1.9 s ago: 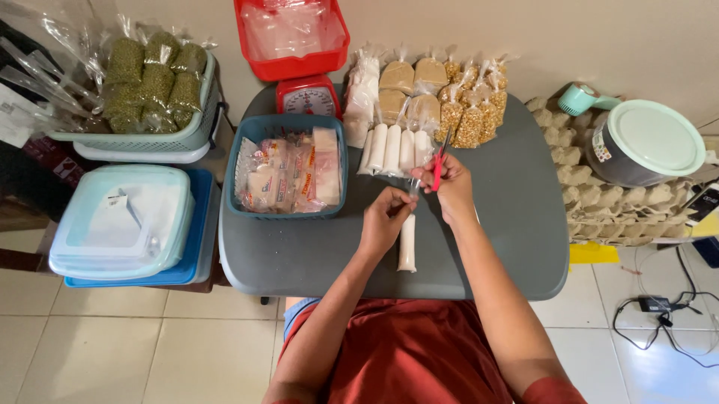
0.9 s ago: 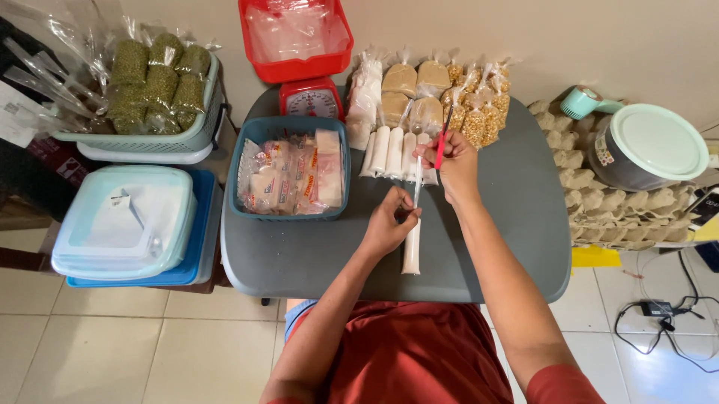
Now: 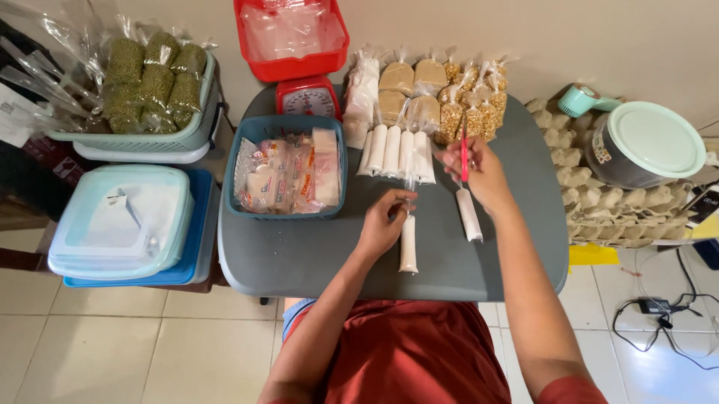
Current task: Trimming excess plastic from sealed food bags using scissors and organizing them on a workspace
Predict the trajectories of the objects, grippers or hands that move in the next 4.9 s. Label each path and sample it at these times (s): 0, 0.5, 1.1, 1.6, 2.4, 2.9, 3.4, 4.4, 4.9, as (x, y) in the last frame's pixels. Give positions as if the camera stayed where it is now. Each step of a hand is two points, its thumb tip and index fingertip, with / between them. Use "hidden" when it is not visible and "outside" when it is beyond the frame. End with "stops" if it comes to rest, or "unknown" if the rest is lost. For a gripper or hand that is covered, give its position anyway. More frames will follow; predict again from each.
red-handled scissors: (464, 153) (463, 187) (452, 194) (437, 193) (436, 190) (442, 171) stops
clear plastic offcut: hidden hidden hidden hidden hidden (386, 180) (396, 187) (311, 8) hidden
left hand: (404, 209)/(413, 198) (394, 205)/(408, 183) (393, 205)/(409, 181) (392, 207)/(409, 183) (393, 207)/(409, 182) (379, 192)/(385, 167) (396, 194)/(399, 187) (317, 14)/(307, 23) (329, 40)/(328, 17)
right hand: (443, 158)/(454, 150) (461, 207)/(468, 189) (461, 209)/(463, 203) (451, 208)/(451, 202) (447, 205)/(451, 201) (449, 184)/(451, 184) (437, 174)/(430, 180) (430, 176)/(422, 180) (431, 173)/(422, 178)

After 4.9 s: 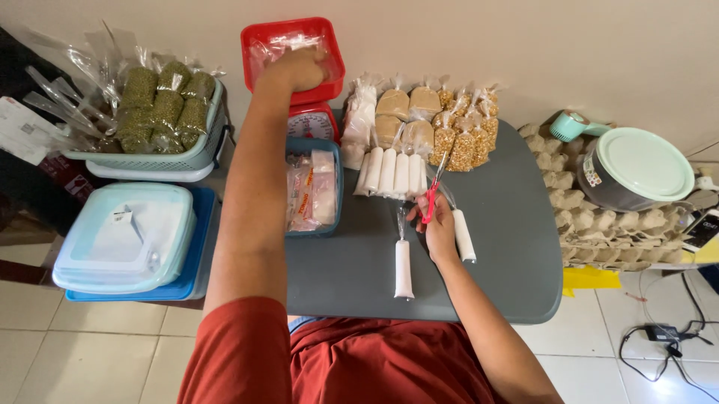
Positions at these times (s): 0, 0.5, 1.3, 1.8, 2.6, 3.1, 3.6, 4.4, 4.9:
red-handled scissors: (434, 192) (432, 191) (434, 188) (435, 189) (437, 192) (437, 196) (447, 199) (451, 199) (479, 197)
slim bag of white powder: (402, 266) (402, 266) (402, 266) (402, 266) (402, 266) (406, 267) (407, 260) (406, 259) (410, 241)
left hand: (325, 74)/(326, 53) (322, 41)/(318, 37) (318, 25)/(310, 11) (314, 24)/(304, 16) (437, 146)/(436, 113) (407, 239)/(410, 239) (415, 233)/(405, 221) (414, 229)/(407, 222) (416, 240)/(410, 212)
right hand: (422, 197)/(414, 201) (420, 197)/(414, 201) (422, 196)/(417, 199) (423, 197)/(419, 201) (427, 198)/(422, 203) (413, 204)/(424, 201) (414, 207)/(429, 202) (417, 203)/(431, 201) (445, 192)/(455, 192)

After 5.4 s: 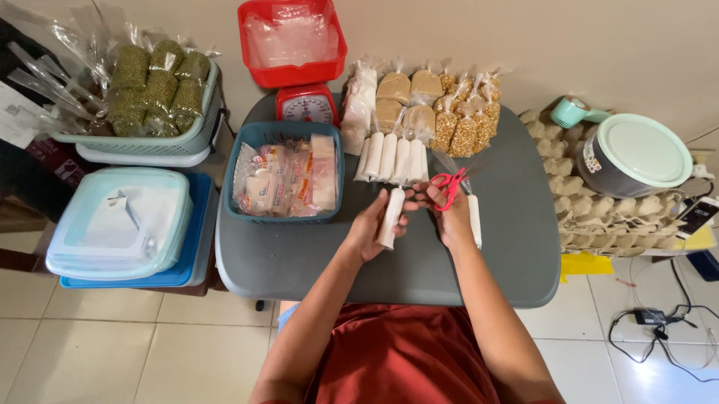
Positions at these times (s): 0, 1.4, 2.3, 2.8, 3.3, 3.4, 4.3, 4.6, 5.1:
red-handled scissors: (457, 181) (454, 182) (467, 178) (475, 178) (473, 177) (473, 177) (471, 179) (470, 179) (483, 194)
slim bag of white powder: (392, 215) (419, 213) (419, 213) (389, 144) (388, 146) (389, 146) (385, 155) stops
left hand: (386, 190)/(412, 191) (422, 227)/(433, 214) (426, 228)/(416, 215) (395, 152)/(379, 134) (392, 158)/(375, 134) (397, 160)/(374, 138) (413, 208)/(413, 195) (418, 202)/(424, 192) (417, 202)/(419, 197)
right hand: (428, 186)/(433, 182) (423, 193)/(433, 186) (441, 176)/(446, 177) (453, 174)/(453, 175) (452, 174)/(451, 174) (452, 174)/(451, 174) (451, 176)/(450, 175) (452, 175)/(450, 174) (458, 197)/(488, 187)

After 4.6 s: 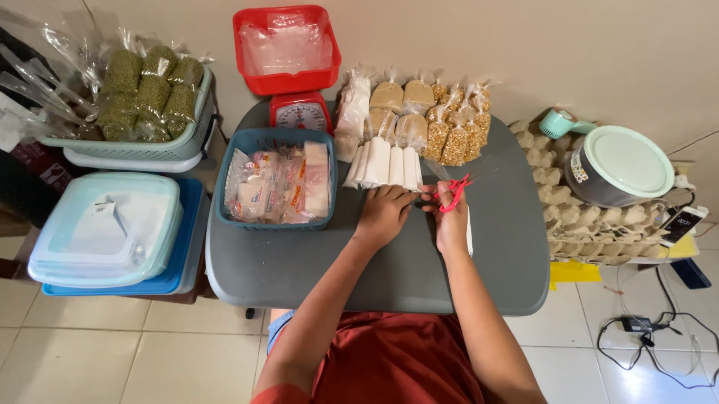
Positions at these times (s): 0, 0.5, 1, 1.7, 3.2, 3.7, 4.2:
red-handled scissors: (461, 186) (474, 200) (453, 219) (430, 226) (447, 151) (449, 148) (484, 161)
slim bag of white powder: (470, 231) (463, 231) (442, 232) (394, 239) (396, 243) (396, 241) (400, 210)
left hand: (410, 208)/(415, 198) (409, 208)/(411, 203) (415, 221)/(412, 217) (408, 210)/(410, 208) (410, 219)/(408, 219) (410, 215)/(409, 217) (412, 212)/(408, 200)
right hand: (443, 182)/(441, 181) (449, 204)/(478, 194) (431, 226)/(458, 214) (405, 228)/(416, 224) (416, 154)/(427, 156) (418, 149)/(427, 152) (457, 148)/(464, 145)

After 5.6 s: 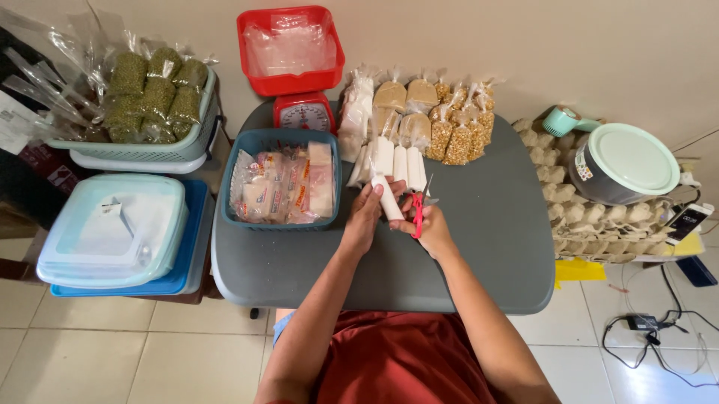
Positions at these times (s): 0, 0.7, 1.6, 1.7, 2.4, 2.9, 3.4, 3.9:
red-handled scissors: (420, 208) (440, 198) (490, 187) (490, 187) (467, 170) (450, 164) (448, 186) (437, 180)
slim bag of white powder: (388, 199) (395, 220) (413, 222) (413, 223) (401, 237) (396, 226) stops
left hand: (380, 185)/(393, 175) (401, 198)/(411, 200) (424, 221)/(429, 218) (425, 223)/(430, 219) (418, 224)/(439, 200) (397, 198)/(415, 176) (390, 189)/(417, 168) (388, 189)/(419, 170)
right hand: (386, 228)/(401, 211) (413, 196)/(416, 188) (459, 177)/(463, 184) (458, 177)/(461, 183) (428, 169)/(440, 173) (463, 179)/(458, 161) (464, 197)/(457, 191) (454, 189)/(447, 187)

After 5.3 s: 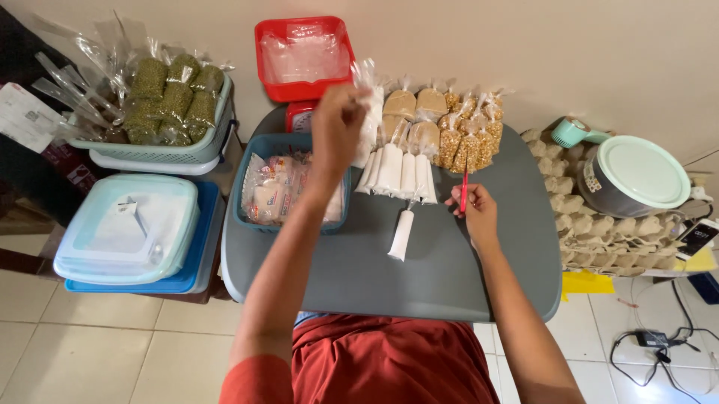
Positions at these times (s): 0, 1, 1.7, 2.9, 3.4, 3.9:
red-handled scissors: (464, 185) (470, 180) (470, 181) (480, 194) stops
slim bag of white powder: (401, 233) (401, 233) (406, 230) (412, 222) (415, 225) (427, 201)
left hand: (364, 106)/(372, 94) (353, 40)/(352, 7) (423, 233)/(398, 213) (419, 191)/(424, 196) (423, 195)/(422, 201) (437, 210)/(432, 195)
right hand: (453, 189)/(456, 188) (468, 189)/(462, 179) (472, 195)/(479, 194) (421, 184)/(417, 187) (425, 180)/(417, 185) (439, 172)/(432, 179)

